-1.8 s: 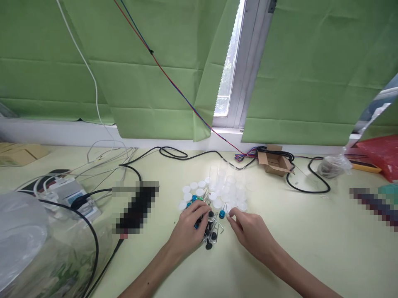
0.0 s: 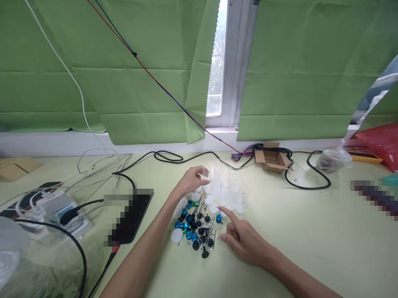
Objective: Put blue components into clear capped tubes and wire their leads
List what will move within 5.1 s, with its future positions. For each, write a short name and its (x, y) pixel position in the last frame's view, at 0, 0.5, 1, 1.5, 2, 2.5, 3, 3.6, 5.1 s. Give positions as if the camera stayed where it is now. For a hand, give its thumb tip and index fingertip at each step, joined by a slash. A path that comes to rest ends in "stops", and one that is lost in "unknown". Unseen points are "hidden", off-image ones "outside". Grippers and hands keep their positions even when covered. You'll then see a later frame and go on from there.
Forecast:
clear plastic tube: (208, 178) (196, 169) (182, 211) (195, 211) (194, 215) (181, 212) (182, 211) (183, 213) (186, 211)
blue component with metal leads: (219, 219) (219, 219) (219, 219) (219, 219) (220, 223) (200, 191) (195, 192) (191, 201) (190, 204)
left hand: (209, 180)/(209, 177) (195, 163)/(192, 164) (191, 208)/(188, 201) (196, 214)/(199, 203) (195, 216)/(197, 204) (189, 207)/(187, 201) (191, 207)/(189, 199) (192, 209)/(191, 199) (195, 208)/(193, 199)
right hand: (222, 236)/(217, 207) (223, 227)/(217, 211) (225, 216)/(219, 205) (220, 217)/(216, 213) (218, 217)/(220, 225) (198, 173)/(205, 183) (196, 172)/(202, 182) (194, 182)/(200, 188) (201, 183)/(203, 188)

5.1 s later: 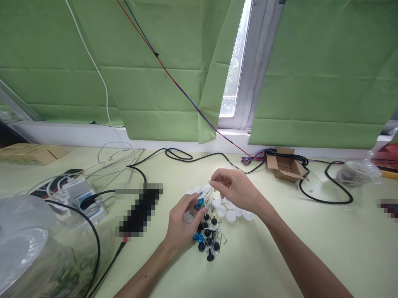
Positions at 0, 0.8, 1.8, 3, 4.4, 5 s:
blue component with metal leads: (200, 204) (201, 199) (200, 207) (200, 211) (198, 215) (197, 215)
left hand: (204, 208)/(202, 199) (197, 200)/(202, 192) (206, 213)/(203, 197) (207, 215)/(204, 201) stops
right hand: (212, 183)/(213, 189) (218, 178)/(225, 188) (217, 192)/(226, 197) (219, 197)/(217, 203) (217, 203)/(220, 207) (217, 207)/(222, 209)

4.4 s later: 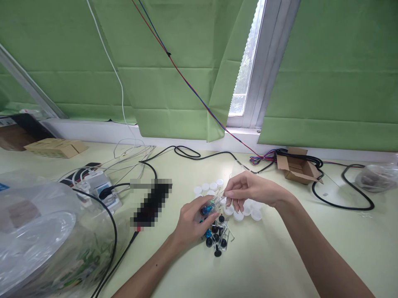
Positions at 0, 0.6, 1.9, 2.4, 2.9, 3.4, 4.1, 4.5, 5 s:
clear plastic tube: (208, 208) (209, 207) (204, 206) (191, 189) (195, 191) stops
left hand: (216, 213)/(214, 200) (216, 212)/(215, 200) (213, 208)/(211, 196) (196, 188)/(199, 187) (200, 189)/(201, 188) (201, 189)/(202, 189) (203, 190)/(204, 190) stops
right hand: (227, 199)/(229, 203) (227, 202)/(231, 205) (218, 194)/(229, 201) (220, 204)/(219, 213) (221, 213)/(215, 215) (222, 213)/(213, 215) (220, 214)/(215, 218) (217, 208)/(213, 214) (213, 188)/(212, 185)

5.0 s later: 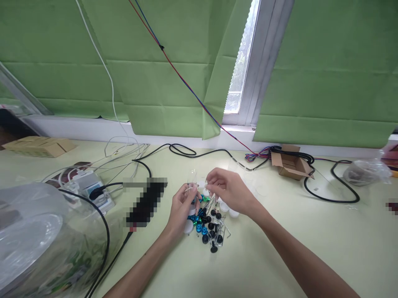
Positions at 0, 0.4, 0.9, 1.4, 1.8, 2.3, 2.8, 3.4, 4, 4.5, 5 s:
clear plastic tube: (192, 190) (202, 200) (201, 204) (201, 205) (201, 205) (201, 204) (191, 193) (182, 184) (186, 185) (185, 184) (185, 189)
blue component with metal leads: hidden hidden (200, 209) (199, 209) (200, 209) (200, 208) (192, 198) (183, 188) (186, 189) (186, 191) (187, 193)
white plastic tube cap: (188, 227) (188, 227) (188, 227) (188, 227) (188, 227) (188, 227) (188, 227) (188, 227) (187, 227) (187, 222) (199, 192)
small metal hex key: (208, 190) (216, 179) (212, 184) (211, 187) (210, 191) (205, 198) hidden hidden hidden hidden hidden
left hand: (198, 187)/(200, 190) (205, 193)/(210, 195) (193, 186)/(211, 199) (195, 186)/(211, 198) (196, 187)/(211, 199) (197, 187)/(211, 197) (186, 182)/(199, 187) (192, 185)/(188, 183) (196, 186)/(191, 185) (194, 184)/(190, 184) (182, 179)/(192, 182)
right hand: (208, 186)/(207, 183) (218, 169)/(219, 167) (216, 175)/(214, 178) (215, 179)/(214, 185) (212, 183)/(215, 187) (213, 178)/(214, 185) (214, 179)/(212, 183) (193, 228)/(189, 227) (191, 229)/(193, 230) (189, 229)/(192, 223) (200, 196)/(199, 190)

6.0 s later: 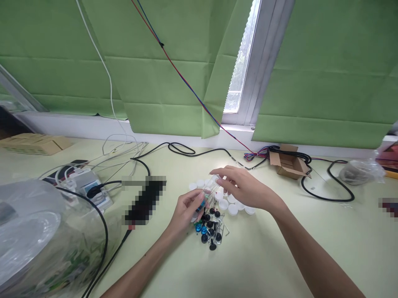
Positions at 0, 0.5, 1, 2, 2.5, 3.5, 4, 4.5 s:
clear plastic tube: (202, 199) (203, 202) (205, 204) (211, 207) (212, 209) (212, 208) (211, 211) (213, 207)
blue component with metal leads: (200, 205) (200, 207) (201, 208) (206, 213) (208, 213) hidden hidden hidden
white plastic tube cap: (216, 177) (217, 180) (219, 184) (227, 192) stops
left hand: (205, 193)/(211, 197) (204, 194)/(212, 198) (204, 196)/(212, 200) (210, 201)/(214, 212) (211, 202)/(211, 217) (210, 203)/(211, 217) (208, 204)/(212, 210) (209, 204)/(213, 203)
right hand: (218, 179)/(210, 176) (215, 177)/(217, 185) (209, 181)/(220, 188) (218, 188)/(227, 197) (218, 189)/(226, 198) stops

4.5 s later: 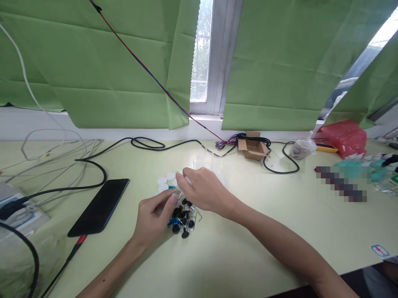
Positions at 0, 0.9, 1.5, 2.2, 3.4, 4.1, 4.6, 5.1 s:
clear plastic tube: (178, 199) (177, 201) (176, 200) (177, 200) (163, 182) (186, 154) (189, 159) (190, 161)
blue component with metal leads: hidden hidden hidden (174, 208) (164, 188) hidden hidden (192, 163)
white plastic tube cap: (186, 180) (187, 183) (187, 181) (186, 180) (164, 161) (186, 141) (189, 146) (191, 148)
left hand: (175, 197)/(180, 196) (176, 200)/(180, 200) (176, 201)/(177, 193) (176, 194)/(176, 211) (165, 178)/(170, 178) (195, 151)/(189, 153) (197, 159)/(192, 160) (197, 168)/(192, 161)
right hand: (181, 178)/(190, 189) (177, 183)/(190, 187) (181, 181)/(188, 189) (175, 182)/(185, 186) (190, 218)/(185, 217) (187, 223)/(183, 225) stops

